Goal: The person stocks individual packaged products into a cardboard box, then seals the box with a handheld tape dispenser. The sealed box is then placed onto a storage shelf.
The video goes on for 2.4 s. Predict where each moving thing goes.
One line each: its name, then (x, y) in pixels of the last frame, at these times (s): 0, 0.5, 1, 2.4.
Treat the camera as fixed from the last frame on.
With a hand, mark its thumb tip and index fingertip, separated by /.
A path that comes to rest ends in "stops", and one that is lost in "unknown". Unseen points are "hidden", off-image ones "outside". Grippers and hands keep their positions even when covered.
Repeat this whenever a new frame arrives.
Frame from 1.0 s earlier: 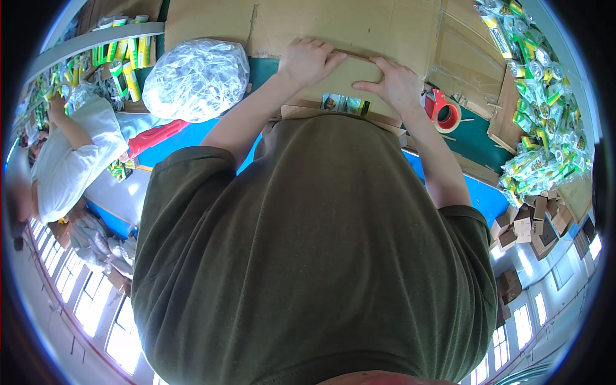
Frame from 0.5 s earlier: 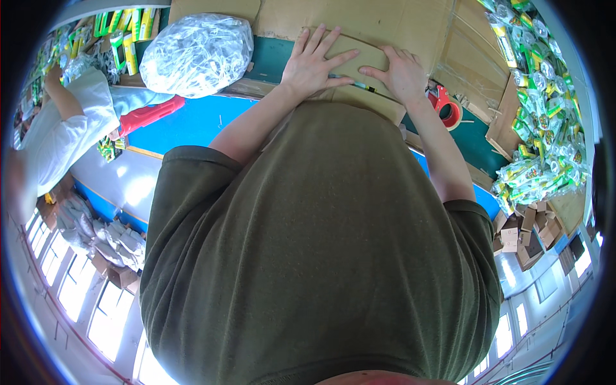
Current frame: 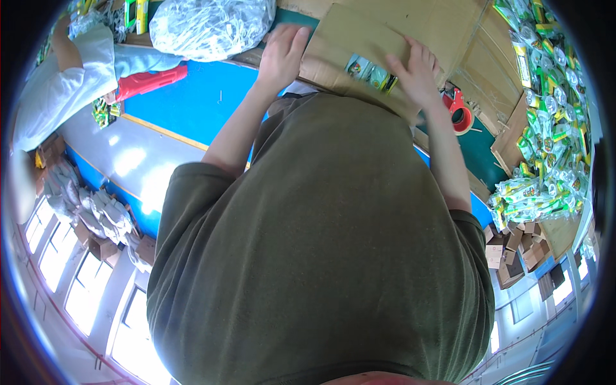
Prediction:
brown cardboard box of packaged products: (363, 65) (366, 70) (372, 67) (376, 68)
left hand: (310, 33)/(316, 37) (319, 75)/(315, 29) (331, 79)/(318, 26) (316, 41)/(324, 28)
right hand: (378, 67)/(410, 36) (363, 83)/(384, 30) (353, 87)/(366, 31) (427, 72)/(433, 65)

